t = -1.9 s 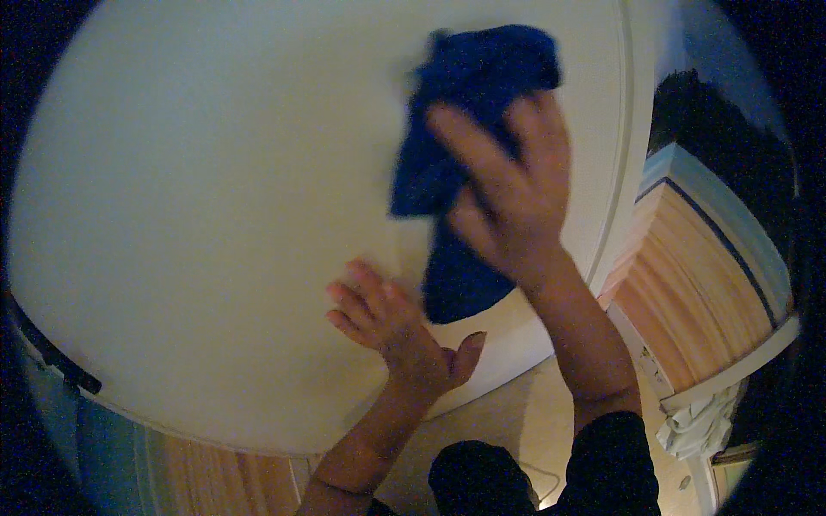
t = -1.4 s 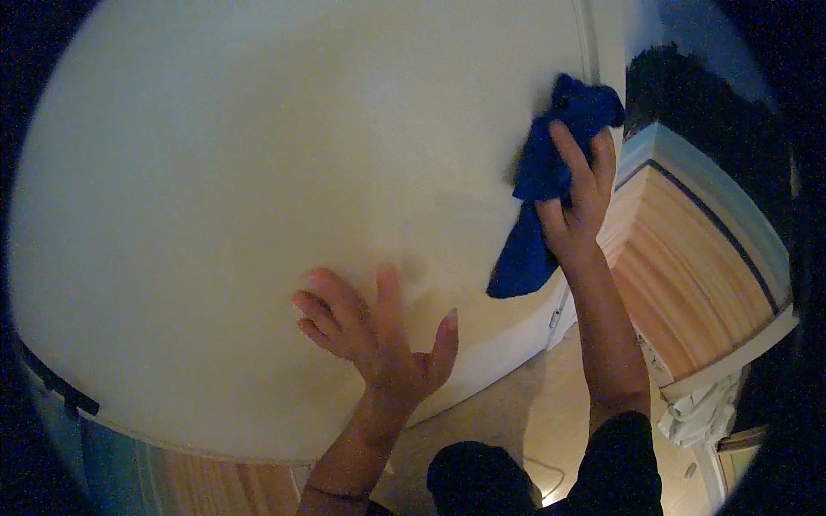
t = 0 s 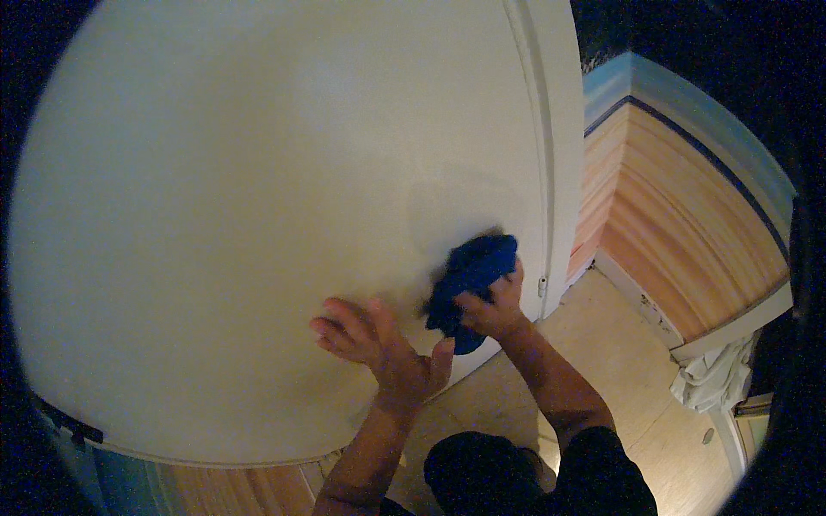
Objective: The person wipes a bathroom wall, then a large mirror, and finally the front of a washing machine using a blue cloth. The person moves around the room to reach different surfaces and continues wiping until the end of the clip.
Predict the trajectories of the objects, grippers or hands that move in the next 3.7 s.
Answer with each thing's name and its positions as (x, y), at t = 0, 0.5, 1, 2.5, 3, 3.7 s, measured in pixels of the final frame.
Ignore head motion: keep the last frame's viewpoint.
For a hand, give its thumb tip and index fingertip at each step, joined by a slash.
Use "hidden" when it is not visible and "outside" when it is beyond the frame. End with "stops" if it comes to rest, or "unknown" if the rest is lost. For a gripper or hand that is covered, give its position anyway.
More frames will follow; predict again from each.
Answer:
blue cloth: (471, 277) (524, 73) (547, 146) (493, 292) (508, 300) (509, 306)
left hand: (450, 339)/(370, 296) (508, 297)/(459, 246) (518, 295)/(468, 250) (504, 348)/(464, 314) (470, 365)/(429, 337) (471, 359)/(443, 331)
right hand: (454, 300)/(455, 284) (517, 106)/(521, 45) (530, 169)/(549, 117) (469, 308)/(488, 285) (490, 301)/(512, 284) (490, 310)/(510, 294)

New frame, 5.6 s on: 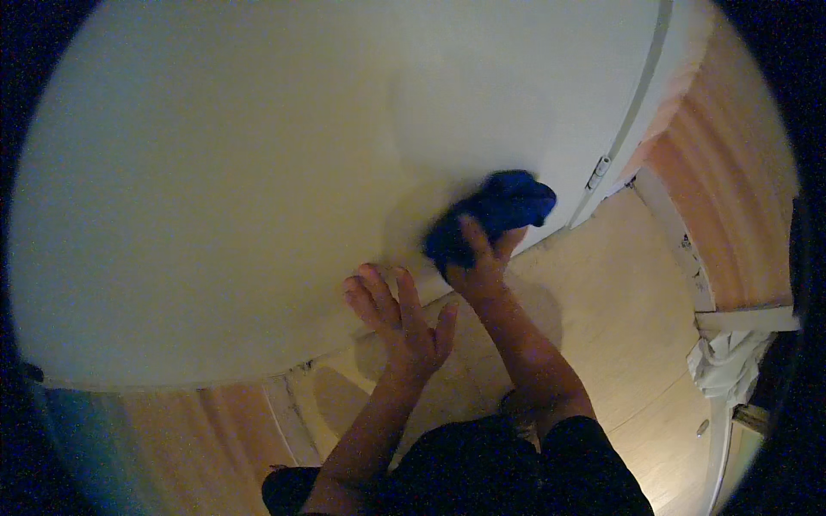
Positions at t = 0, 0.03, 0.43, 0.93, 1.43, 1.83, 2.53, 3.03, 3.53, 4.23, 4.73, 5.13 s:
blue cloth: (490, 213) (496, 215) (378, 266) (429, 238) (271, 236) (311, 288) (200, 295) (206, 301) (248, 316) (224, 315) (237, 338) (192, 350)
left hand: (452, 307)/(401, 272) (450, 307)/(398, 272) (400, 318)/(324, 301) (359, 317)/(288, 299) (304, 359)/(227, 351) (365, 365)/(305, 331) (233, 306)/(195, 301) (237, 325)/(216, 310) (272, 331)/(256, 322) (251, 326)/(228, 321) (255, 337)/(242, 335) (208, 345)/(198, 351)
right hand: (440, 245)/(454, 220) (451, 237)/(469, 214) (373, 305)/(361, 281) (409, 265)/(390, 241) (289, 296)/(265, 268) (334, 328)/(323, 300) (296, 320)/(258, 308) (290, 341)/(243, 323) (267, 365)/(224, 349) (255, 372)/(214, 358) (251, 368)/(220, 347) (253, 383)/(228, 367)

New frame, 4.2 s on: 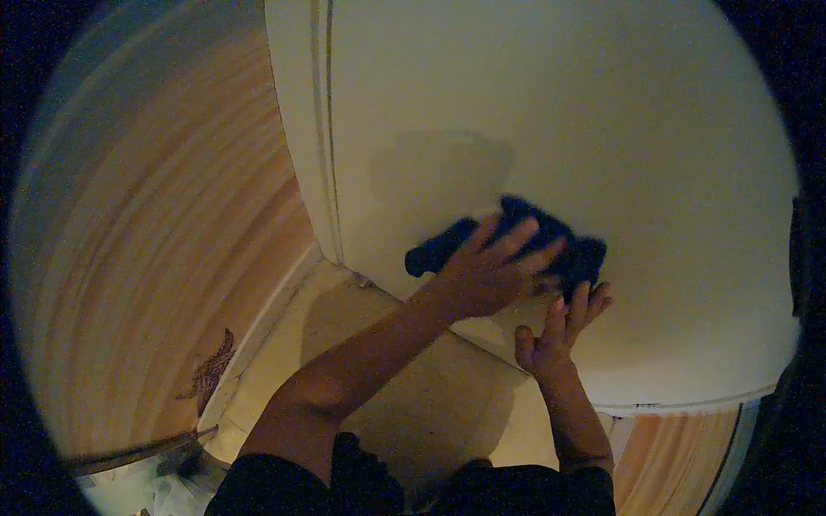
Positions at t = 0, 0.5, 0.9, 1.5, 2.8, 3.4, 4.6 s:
blue cloth: (523, 243) (438, 234) (367, 161) (378, 253) (433, 308) (462, 330) (507, 368)
left hand: (531, 284)/(547, 266) (463, 264)/(466, 250) (398, 191)/(380, 175) (394, 262)/(376, 245) (410, 308)/(407, 295) (437, 326)/(431, 318) (480, 372)/(484, 362)
right hand: (524, 329)/(557, 296) (494, 308)/(512, 264) (444, 306)/(444, 263) (397, 285)/(389, 275) (425, 333)/(431, 309) (447, 345)/(456, 330) (497, 385)/(501, 370)

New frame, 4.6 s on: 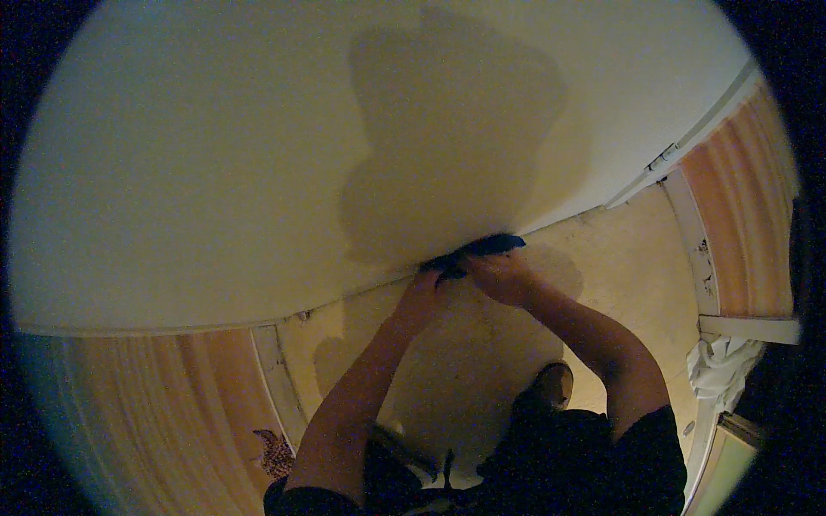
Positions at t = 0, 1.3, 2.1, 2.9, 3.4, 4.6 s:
blue cloth: (472, 253) (609, 184) (601, 204) (622, 198) (571, 214) (291, 6)
left hand: (446, 281)/(445, 267) (577, 225)/(585, 202) (606, 227)/(601, 220) (612, 216)/(612, 207) (568, 225)/(558, 224) (270, 252)/(202, 178)
right hand: (476, 278)/(466, 260) (591, 197)/(635, 174) (586, 221)/(602, 208) (617, 198)/(634, 195) (562, 223)/(571, 210) (256, 207)/(119, 116)

